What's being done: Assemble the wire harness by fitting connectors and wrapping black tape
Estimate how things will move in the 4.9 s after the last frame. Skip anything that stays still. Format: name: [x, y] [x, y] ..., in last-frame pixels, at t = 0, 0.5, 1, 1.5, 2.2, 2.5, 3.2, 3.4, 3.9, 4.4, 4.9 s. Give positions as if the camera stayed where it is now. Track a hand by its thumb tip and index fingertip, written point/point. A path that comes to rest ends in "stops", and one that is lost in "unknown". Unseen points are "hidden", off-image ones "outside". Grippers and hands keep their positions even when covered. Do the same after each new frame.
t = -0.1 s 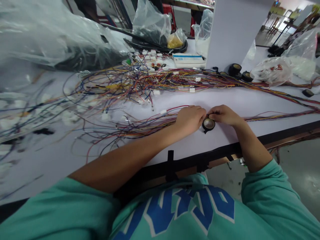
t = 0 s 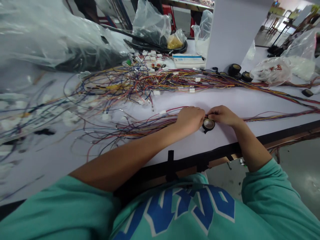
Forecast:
multicolored wire harness bundle: [205, 117] [204, 116] [201, 117] [196, 113] [183, 117] [184, 116] [182, 119] [179, 121] [178, 124] [184, 122] [189, 128]
left hand: [202, 117]/[200, 121] [202, 117]/[197, 120] [195, 120]/[193, 121] [189, 114]/[189, 112] [170, 121]/[173, 118] [170, 123]/[176, 118] [173, 125]/[172, 127] [166, 125]/[170, 123] [163, 128]/[169, 127] [170, 126]/[166, 131] [184, 119]/[186, 119]
right hand: [209, 117]/[207, 120] [209, 117]/[208, 119] [209, 115]/[208, 117] [199, 115]/[199, 115] [193, 116]/[196, 119] [197, 110]/[203, 112] [195, 114]/[197, 119] [196, 115]/[198, 121] [196, 115]/[199, 121] [199, 111]/[200, 113] [192, 116]/[199, 123]

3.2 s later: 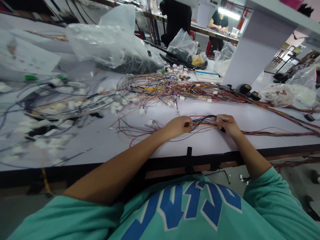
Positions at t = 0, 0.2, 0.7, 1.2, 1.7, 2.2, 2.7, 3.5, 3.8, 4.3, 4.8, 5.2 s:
multicolored wire harness bundle: [202, 123] [200, 123] [199, 125] [202, 125] [207, 130] [199, 139] [198, 143] [185, 141] [185, 142] [185, 141] [184, 141] [183, 143]
white connector with red lead: [187, 115] [187, 115] [187, 115] [187, 115] [187, 115] [187, 115] [187, 115] [187, 127] [188, 128] [185, 127] [184, 130] [185, 134]
left hand: [193, 127]/[191, 128] [192, 125]/[191, 124] [189, 126]/[191, 127] [193, 126]/[187, 130] [205, 122]/[205, 123] [198, 134]/[202, 136] [189, 144]/[194, 144] [191, 126]/[189, 125] [192, 125]/[190, 126] [191, 123]/[188, 125] [190, 127]/[184, 131] [194, 132]/[186, 133]
right hand: [215, 120]/[214, 124] [216, 121]/[214, 125] [215, 121]/[215, 126] [215, 118]/[215, 120] [213, 120]/[215, 128] [200, 136]/[199, 133] [190, 131]/[190, 128] [199, 129]/[198, 134] [200, 132]/[201, 138] [196, 132]/[198, 138] [195, 137]/[197, 141] [191, 139]/[192, 142]

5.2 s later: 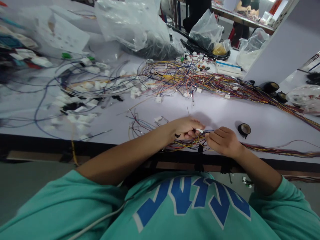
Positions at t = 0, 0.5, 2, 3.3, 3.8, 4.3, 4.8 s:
multicolored wire harness bundle: [197, 140] [196, 135] [216, 129] [212, 132] [213, 133] [211, 128] [213, 123]
white connector with red lead: [199, 130] [197, 121] [214, 99] [202, 108] [203, 109] [212, 97] [245, 87]
left hand: [209, 130]/[201, 130] [202, 118]/[198, 119] [210, 124]/[210, 125] [214, 125]/[213, 128] [206, 123]/[209, 123] [194, 130]/[193, 130] [187, 127]/[195, 119]
right hand: [206, 137]/[206, 140] [213, 130]/[210, 130] [223, 127]/[225, 122] [218, 129]/[219, 128] [219, 129]/[221, 129] [225, 120]/[227, 120] [242, 122]/[240, 120]

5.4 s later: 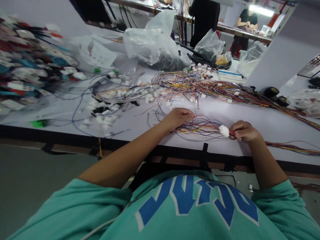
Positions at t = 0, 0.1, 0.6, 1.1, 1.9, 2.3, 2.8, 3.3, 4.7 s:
multicolored wire harness bundle: [207, 128] [208, 129] [208, 128] [206, 127] [209, 131] [211, 131] [214, 133] [212, 131] [211, 133]
white connector with red lead: [224, 131] [209, 144] [202, 153] [198, 152] [198, 152] [198, 152] [199, 168] hidden hidden
left hand: [196, 117]/[194, 120] [196, 116]/[195, 119] [198, 117]/[199, 119] [195, 107]/[196, 108] [205, 142]/[206, 143] [204, 141]/[205, 144] [205, 139]/[205, 142] [218, 147]/[219, 147] [214, 146]/[213, 147]
right hand: [233, 136]/[230, 139] [227, 141]/[226, 143] [220, 150]/[221, 151] [211, 147]/[217, 152] [216, 149]/[213, 151] [219, 149]/[219, 150] [222, 150]/[222, 155] [217, 148]/[217, 151] [218, 144]/[219, 149]

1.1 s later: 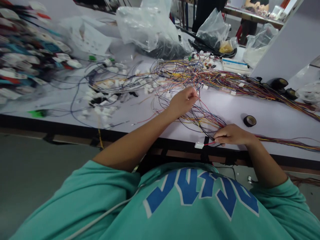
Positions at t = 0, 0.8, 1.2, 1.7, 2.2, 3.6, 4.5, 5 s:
multicolored wire harness bundle: [207, 121] [211, 125] [213, 125] [216, 127] [213, 125] [213, 127] [214, 128] [217, 129]
white connector with red lead: [199, 145] [199, 146] [199, 146] [200, 161] hidden hidden hidden hidden
left hand: [196, 98]/[198, 100] [206, 136]/[207, 136] [206, 135]/[206, 138] [206, 133]/[206, 136] [220, 141]/[221, 141] [216, 140]/[214, 141] [208, 138]/[207, 135] [211, 138]/[211, 139]
right hand: [213, 141]/[218, 146] [217, 143]/[214, 144] [221, 143]/[220, 144] [224, 144]/[223, 149] [219, 142]/[218, 145] [220, 138]/[221, 143] stops

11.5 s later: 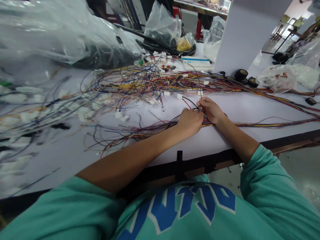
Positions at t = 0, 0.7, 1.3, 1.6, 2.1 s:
multicolored wire harness bundle: [204, 123] [189, 122] [178, 123] [188, 127] [189, 129]
white connector with red lead: [179, 97] [174, 100] [167, 103] [172, 103] [173, 101]
left hand: [199, 120]/[199, 118] [184, 111]/[182, 110] [174, 110]/[175, 114] [180, 120]/[179, 123] [180, 122]/[183, 118]
right hand: [198, 102]/[201, 102] [187, 114]/[190, 115] [183, 119]/[190, 121] [188, 103]/[193, 106] [200, 97]/[202, 104]

